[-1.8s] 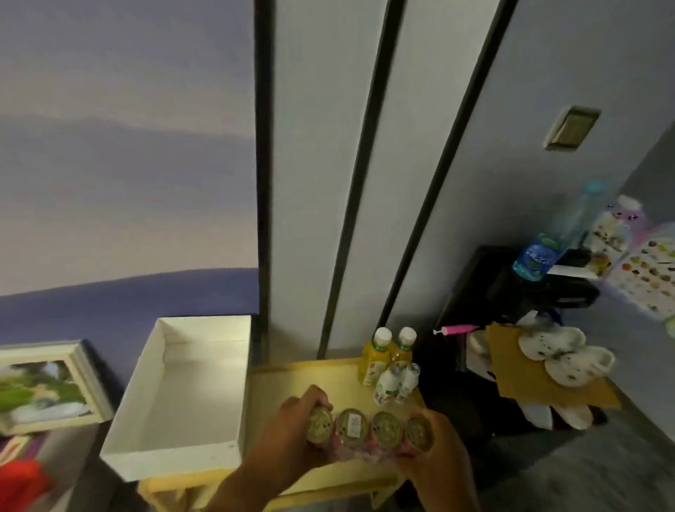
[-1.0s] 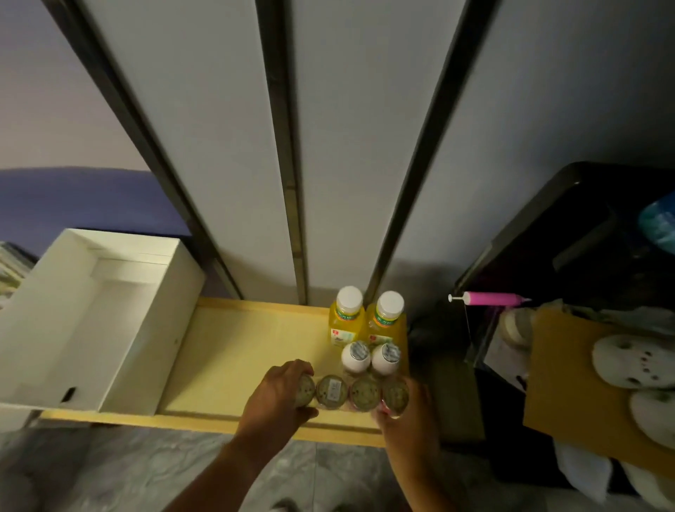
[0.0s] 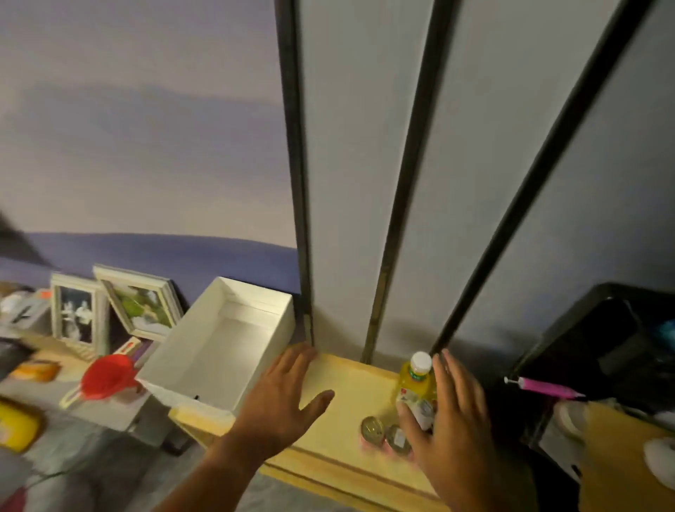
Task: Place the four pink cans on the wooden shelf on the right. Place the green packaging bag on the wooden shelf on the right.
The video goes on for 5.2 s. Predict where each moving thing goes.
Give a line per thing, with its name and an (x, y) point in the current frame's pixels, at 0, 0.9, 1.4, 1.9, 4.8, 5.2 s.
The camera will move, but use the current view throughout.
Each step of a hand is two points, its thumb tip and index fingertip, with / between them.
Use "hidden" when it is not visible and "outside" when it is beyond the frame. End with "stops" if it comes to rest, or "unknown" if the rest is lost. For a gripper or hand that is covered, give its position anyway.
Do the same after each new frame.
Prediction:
green sunflower seed bag: hidden outside outside outside (224, 434) (305, 374)

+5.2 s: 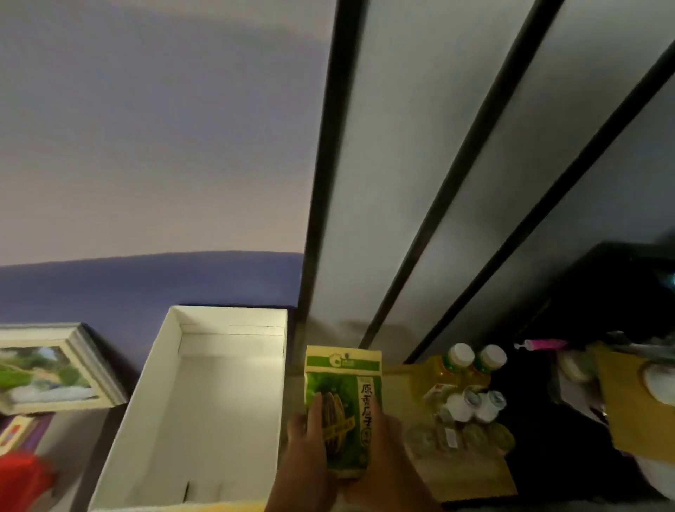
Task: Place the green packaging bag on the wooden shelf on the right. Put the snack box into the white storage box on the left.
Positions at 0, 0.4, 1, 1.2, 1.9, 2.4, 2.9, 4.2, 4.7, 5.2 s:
left hand: (355, 458)/(327, 387) (327, 445)/(307, 385) (360, 391)/(343, 355) (332, 452)/(311, 367) unknown
right hand: (329, 481)/(364, 398) (338, 459)/(358, 380) (362, 399)/(389, 356) (367, 455)/(418, 379) unknown

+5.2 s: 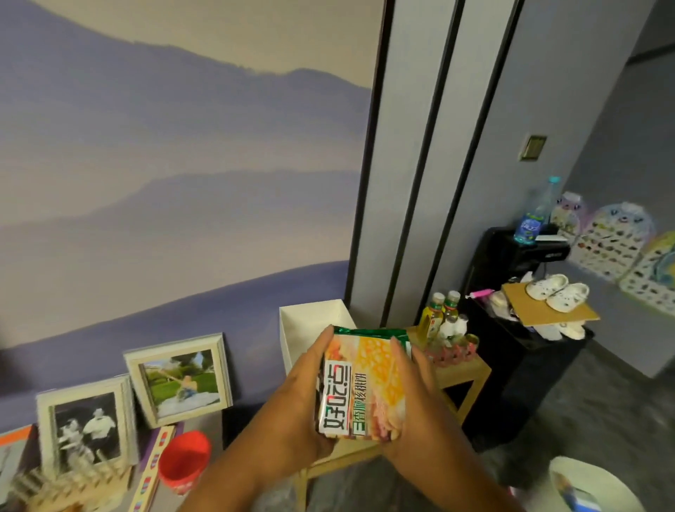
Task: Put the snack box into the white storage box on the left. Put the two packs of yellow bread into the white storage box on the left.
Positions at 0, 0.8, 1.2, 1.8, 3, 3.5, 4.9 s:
green-edged biscuit snack box: (364, 385) (333, 325) (317, 324) (318, 352) stops
left hand: (368, 446)/(370, 354) (325, 339)/(309, 297) (311, 339)/(296, 306) (315, 342)/(295, 323) unknown
right hand: (366, 422)/(400, 336) (335, 341)/(345, 294) (326, 339)/(318, 310) (319, 323)/(320, 315) outside unknown

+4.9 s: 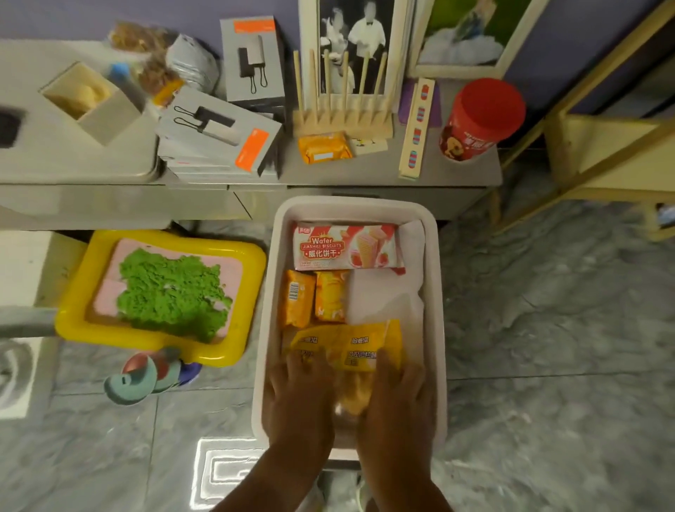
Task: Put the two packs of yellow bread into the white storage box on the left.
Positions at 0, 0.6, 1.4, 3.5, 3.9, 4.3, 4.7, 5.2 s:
yellow bread pack: (320, 359) (328, 364) hidden outside outside outside stops
yellow bread pack: (369, 364) (371, 375) hidden outside outside outside outside outside
left hand: (322, 383)/(320, 344) (334, 407)/(331, 350) unknown

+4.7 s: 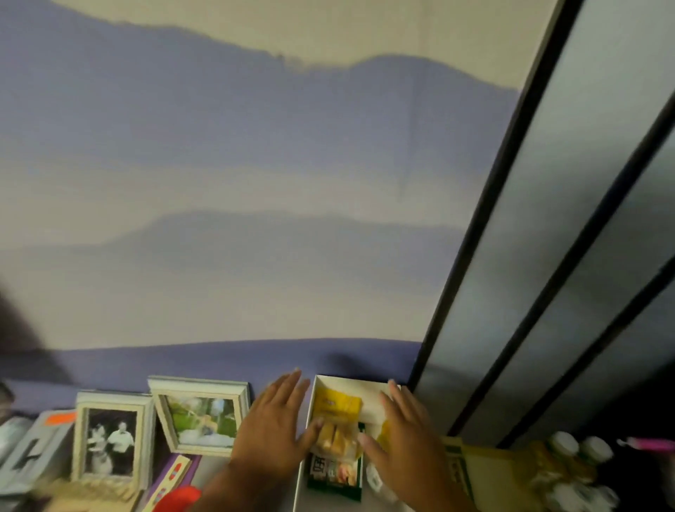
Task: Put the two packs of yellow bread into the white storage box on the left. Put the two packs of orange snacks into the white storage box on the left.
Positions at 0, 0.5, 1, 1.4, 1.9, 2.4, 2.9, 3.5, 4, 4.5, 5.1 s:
orange snack pack with barcode: hidden outside outside outside outside outside outside outside outside outside (336, 483)
yellow-orange snack pack: hidden outside outside outside outside outside outside outside outside outside (359, 486)
left hand: (324, 413)/(307, 374) outside unknown
right hand: (358, 433)/(378, 392) outside/(260, 504) unknown

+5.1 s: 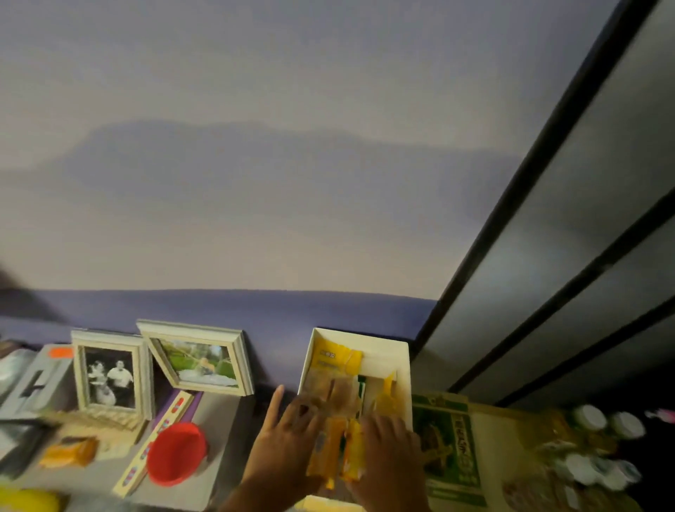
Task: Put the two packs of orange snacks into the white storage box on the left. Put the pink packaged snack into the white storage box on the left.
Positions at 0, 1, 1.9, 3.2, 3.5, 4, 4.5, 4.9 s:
orange snack pack with barcode: (328, 448) (298, 473) (298, 473) hidden hidden hidden hidden hidden
yellow-orange snack pack: (354, 450) (337, 457) (337, 457) (337, 457) (337, 457) (337, 457) (337, 457) hidden
left hand: (331, 496)/(326, 430) (331, 415)/(321, 367) unknown
right hand: (344, 494)/(354, 436) (333, 420)/(363, 386) unknown

